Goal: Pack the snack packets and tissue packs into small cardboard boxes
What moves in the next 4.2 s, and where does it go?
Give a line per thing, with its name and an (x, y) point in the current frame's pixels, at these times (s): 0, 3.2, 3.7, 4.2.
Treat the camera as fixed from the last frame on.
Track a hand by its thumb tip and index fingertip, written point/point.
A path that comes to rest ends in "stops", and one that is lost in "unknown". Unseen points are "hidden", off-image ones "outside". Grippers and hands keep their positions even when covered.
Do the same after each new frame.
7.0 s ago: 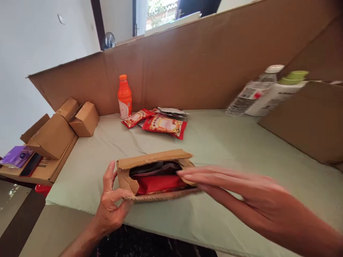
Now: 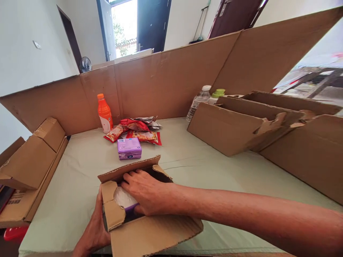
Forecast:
small cardboard box: (147, 211) hidden (256, 173) (256, 173)
small cardboard box: (24, 163) (29, 172) (165, 230) (174, 235)
purple tissue pack: (126, 199) (153, 154) stops
left hand: (127, 230)/(100, 182) (33, 176)/(33, 176) (114, 235)/(121, 237) outside/(125, 225)

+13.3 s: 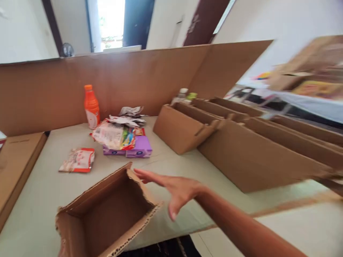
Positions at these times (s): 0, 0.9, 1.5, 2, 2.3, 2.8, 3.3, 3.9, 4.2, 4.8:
small red and white snack packet: (78, 160) (78, 160) (85, 148) (90, 148) stops

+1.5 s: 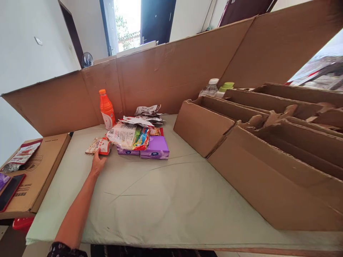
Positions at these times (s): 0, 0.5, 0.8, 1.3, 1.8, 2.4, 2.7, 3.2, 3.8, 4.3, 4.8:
left hand: (104, 150)/(102, 148) (123, 187)/(123, 176) (142, 244)/(148, 220) (113, 174)/(120, 169) (110, 171)/(118, 167) (114, 166)/(123, 162) (113, 167)/(121, 163) stops

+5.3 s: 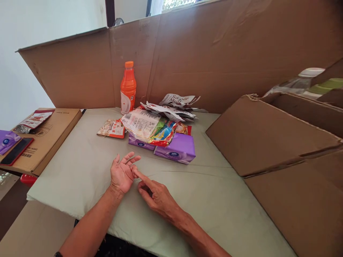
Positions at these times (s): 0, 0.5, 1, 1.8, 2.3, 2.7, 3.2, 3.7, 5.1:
small cardboard box: (305, 203) (305, 203) (305, 203) (305, 203) (305, 203) (305, 203) (305, 203) (231, 220) (158, 195)
large colourful snack bag: (148, 126) (148, 126) (148, 126) (148, 126) (148, 126) (148, 126) (148, 126) (148, 126) (149, 110)
left hand: (119, 154)/(132, 154) (120, 152)/(132, 153) (118, 150)/(134, 154) (120, 149)/(127, 165) (135, 160)/(130, 169) (139, 165)/(137, 166) (138, 161)/(139, 153) (123, 226)/(122, 169) (120, 218)/(107, 164)
right hand: (141, 189)/(130, 173) (147, 180)/(146, 161) (146, 180)/(144, 162) (146, 180)/(144, 163) (147, 180)/(145, 163) (147, 175)/(145, 159) outside outside (167, 109)/(158, 112)

